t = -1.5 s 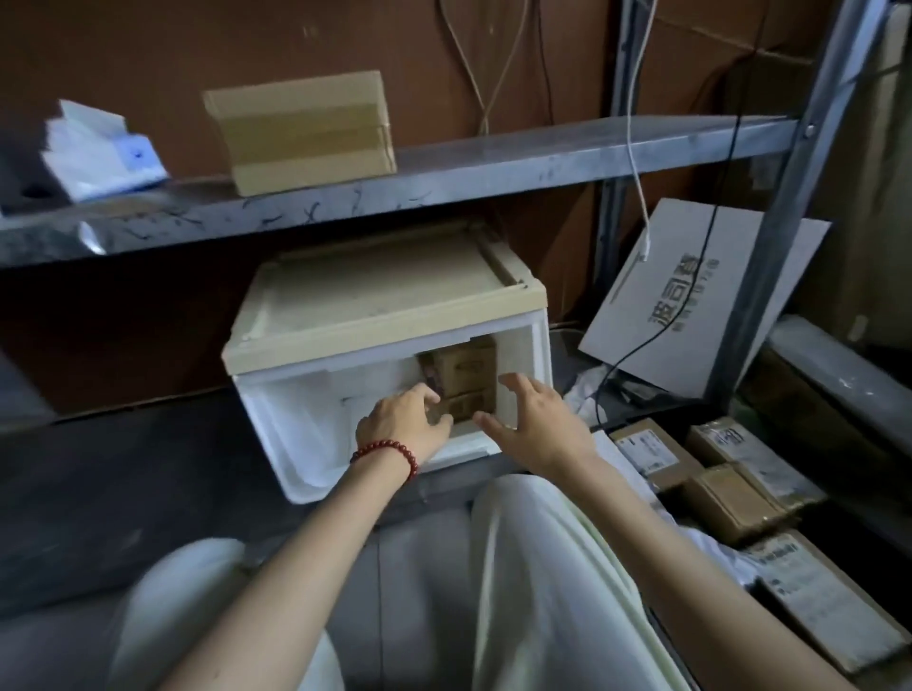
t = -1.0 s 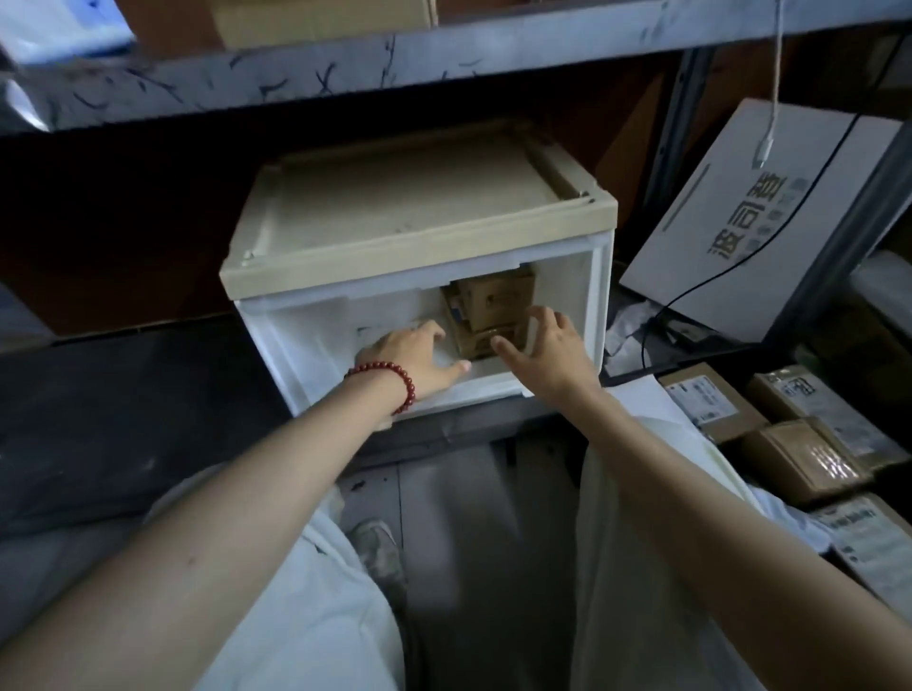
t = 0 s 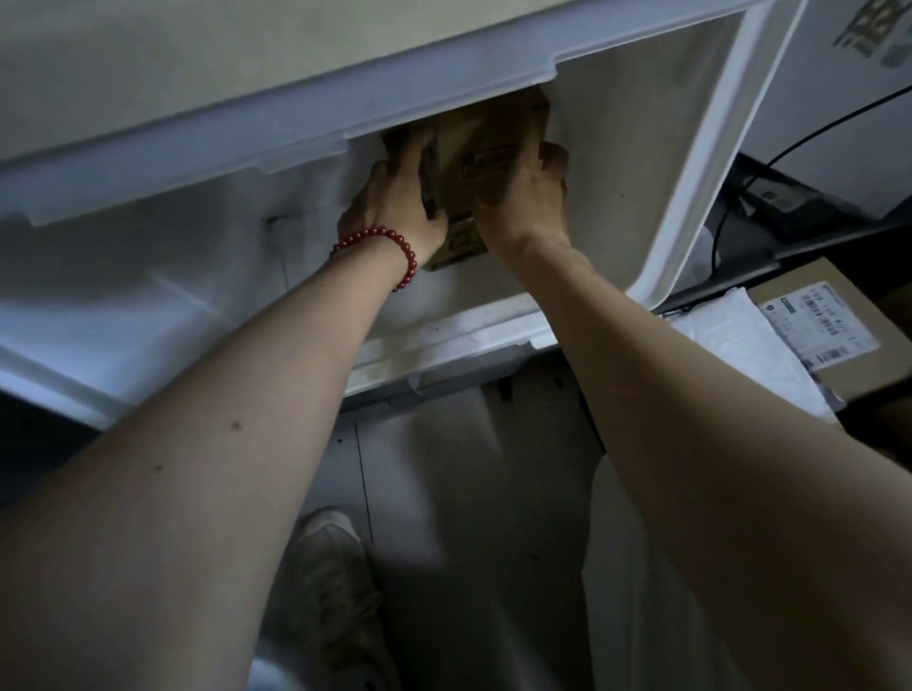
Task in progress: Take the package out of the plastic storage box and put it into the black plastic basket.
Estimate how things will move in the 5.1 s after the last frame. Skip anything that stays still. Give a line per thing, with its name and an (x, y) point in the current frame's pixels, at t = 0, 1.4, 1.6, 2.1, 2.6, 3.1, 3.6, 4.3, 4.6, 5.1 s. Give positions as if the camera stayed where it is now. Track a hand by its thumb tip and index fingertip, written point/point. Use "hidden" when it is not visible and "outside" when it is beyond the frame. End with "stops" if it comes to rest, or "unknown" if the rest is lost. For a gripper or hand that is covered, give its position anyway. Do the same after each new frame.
cardboard box with blue logo and handling symbols: (475, 154) (503, 260) (503, 330) (476, 396) (312, 552) (286, 589) (338, 531) (315, 533) (308, 550) (305, 448)
left hand: (442, 203)/(424, 118) (487, 313)/(392, 261) (530, 435)/(401, 345) (504, 596)/(342, 440) outside/(192, 503) outside/(175, 521) outside/(196, 515) outside/(239, 527) (209, 653)/(310, 583) outside/(235, 486)
right hand: (472, 184)/(529, 102) (551, 336)/(569, 304) (563, 397)/(567, 379) (520, 458)/(533, 400) (391, 590)/(415, 510) (364, 575)/(354, 500) (417, 543)/(450, 440) (452, 473)/(398, 434) (426, 525)/(394, 429) (444, 464)/(409, 420)

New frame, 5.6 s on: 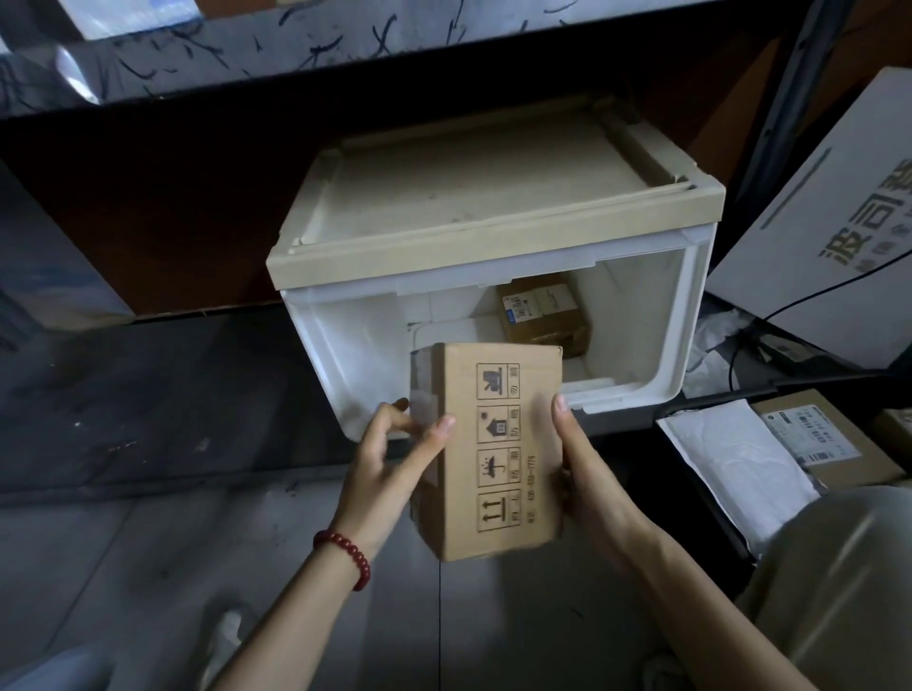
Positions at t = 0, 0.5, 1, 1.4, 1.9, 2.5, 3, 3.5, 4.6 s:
cardboard box with blue logo and handling symbols: (487, 447) (562, 394) outside outside outside outside outside outside outside
left hand: (450, 428)/(429, 441) (581, 372)/(537, 325) outside outside outside outside outside outside outside
right hand: (553, 402)/(497, 414) (658, 346)/(649, 348) outside outside outside outside outside outside outside

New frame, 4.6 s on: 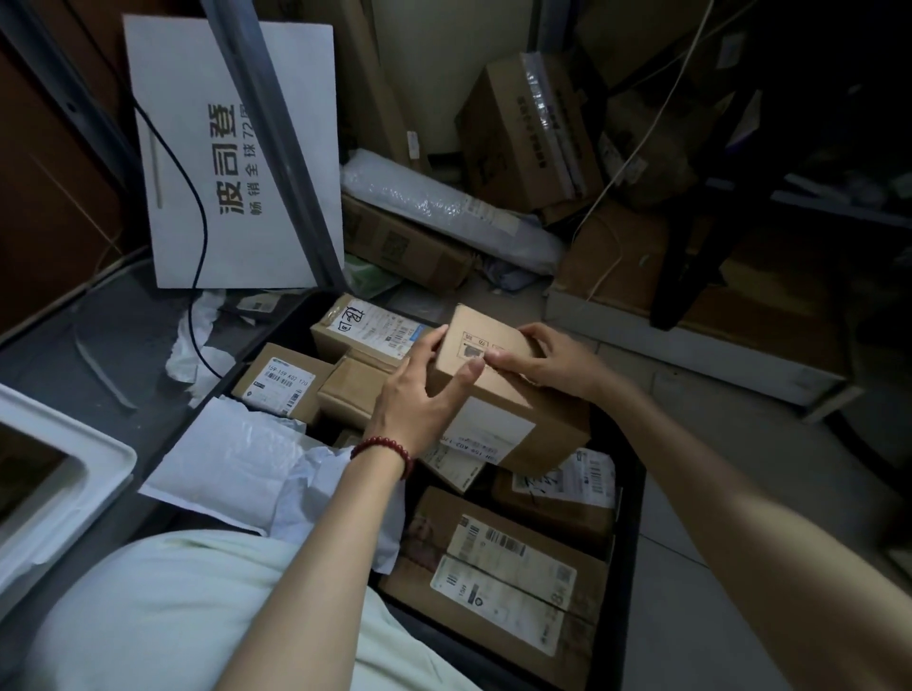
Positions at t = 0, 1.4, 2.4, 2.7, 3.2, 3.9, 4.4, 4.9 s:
cardboard box with blue logo and handling symbols: (506, 396) (558, 506) hidden hidden hidden hidden hidden hidden
glossy taped brown package with blue-cornered label: (26, 467) (26, 467) (26, 467) (26, 467) (26, 467) outside outside outside
left hand: (473, 362)/(444, 322) (466, 421)/(445, 373) outside outside outside outside outside outside
right hand: (490, 350)/(506, 335) (497, 405)/(506, 372) outside outside outside outside/(7, 441) outside outside

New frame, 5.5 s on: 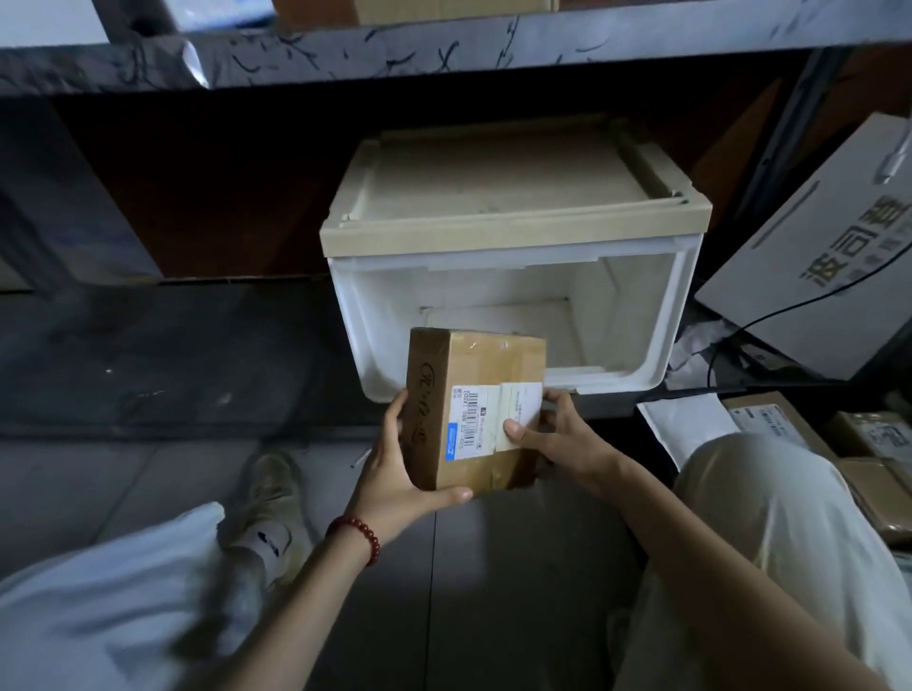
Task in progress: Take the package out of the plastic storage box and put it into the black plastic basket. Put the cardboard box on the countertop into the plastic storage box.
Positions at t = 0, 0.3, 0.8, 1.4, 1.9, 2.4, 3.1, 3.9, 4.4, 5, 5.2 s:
glossy taped brown package with blue-cornered label: (476, 410) (447, 394) (449, 394) (453, 383) (427, 420) (552, 320) (887, 392) (809, 430) (786, 421) (777, 414) (777, 414)
left hand: (475, 490)/(413, 384) (432, 459)/(384, 389) (405, 417)/(393, 401) (437, 428)/(390, 360) (381, 367)/(374, 375) (505, 286)/(477, 253) (854, 327)/(815, 311) (763, 400)/(768, 369) (744, 389)/(734, 370) (746, 416)/(732, 370) (749, 399)/(730, 354)
right hand: (501, 428)/(527, 394) (487, 424)/(509, 376) (485, 387)/(490, 346) (528, 347)/(479, 373) (480, 389)/(478, 390) (605, 291)/(601, 275) outside (862, 423)/outside (793, 412)/outside (794, 431)/(881, 414) (826, 391)/(879, 377)

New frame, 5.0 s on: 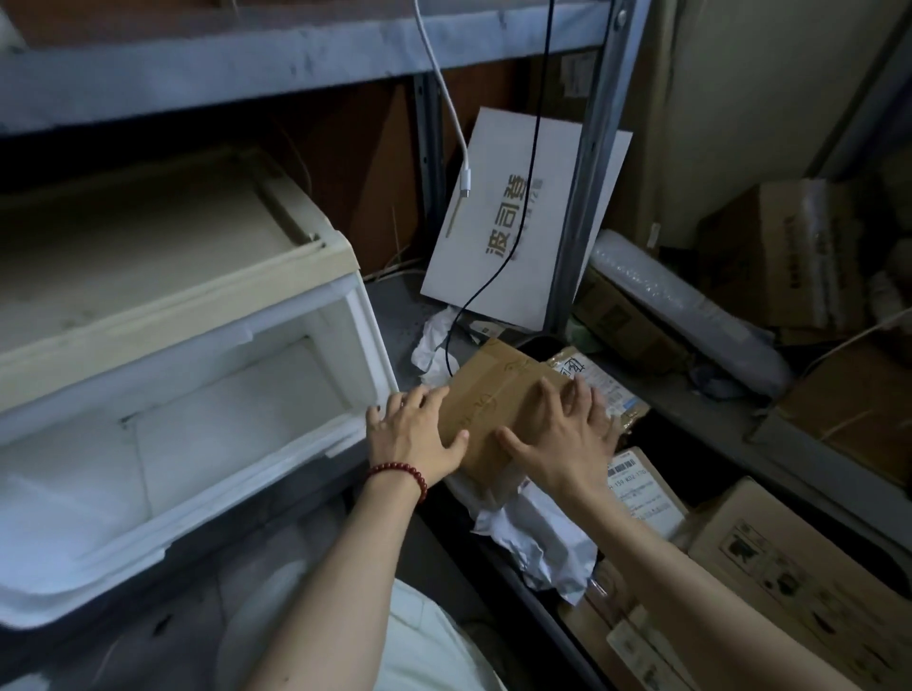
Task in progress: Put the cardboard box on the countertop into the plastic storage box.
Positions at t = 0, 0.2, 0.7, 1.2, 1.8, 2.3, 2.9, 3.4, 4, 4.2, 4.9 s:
tan cardboard box with brown tape stripe and Chinese sticker: outside outside outside outside outside outside (137, 331) (213, 513) (242, 511) (201, 533) (128, 585)
left hand: (464, 423)/(443, 381) (449, 422)/(425, 380) outside outside outside unknown
right hand: (500, 421)/(548, 375) (497, 389)/(531, 353) outside outside outside unknown

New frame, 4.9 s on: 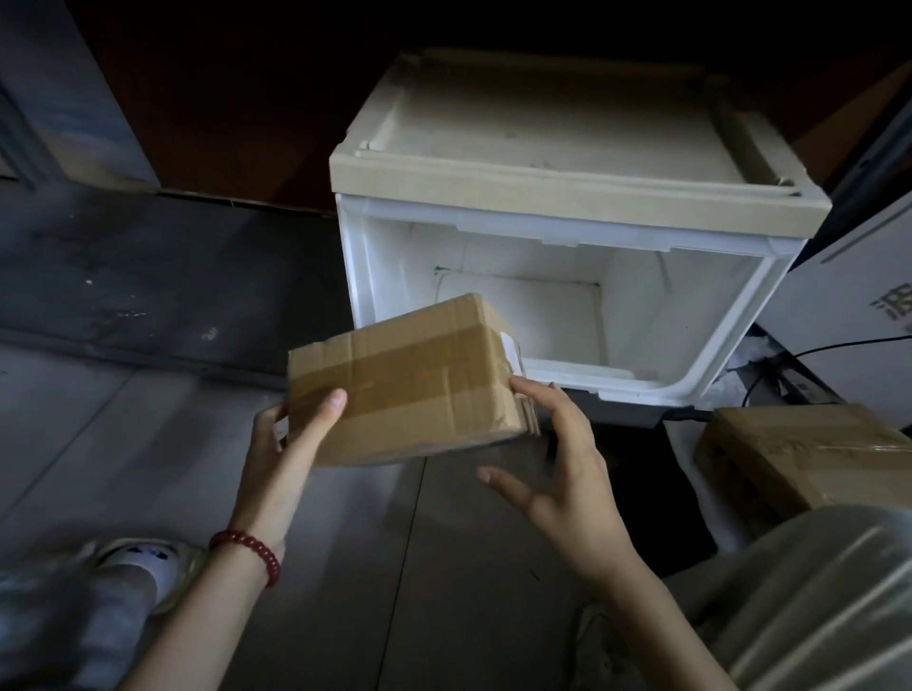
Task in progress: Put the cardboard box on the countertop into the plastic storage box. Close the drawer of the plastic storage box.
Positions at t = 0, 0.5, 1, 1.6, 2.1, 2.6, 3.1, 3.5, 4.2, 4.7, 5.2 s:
tan cardboard box with brown tape stripe and Chinese sticker: (410, 382) (442, 391) (453, 398) (474, 394) hidden hidden outside outside outside outside hidden
left hand: (336, 398)/(307, 387) (306, 378)/(307, 362) (342, 403)/(331, 361) (392, 416)/(363, 368) (723, 291)/(633, 191) outside outside outside/(897, 566) outside (667, 323)/(646, 256) (479, 292)/(485, 209)
right hand: (480, 471)/(514, 383) (492, 455)/(545, 366) (542, 408)/(547, 370) (580, 387)/(555, 405) outside/(891, 309) outside outside outside outside (819, 333)/(867, 272) (584, 299)/(606, 244)

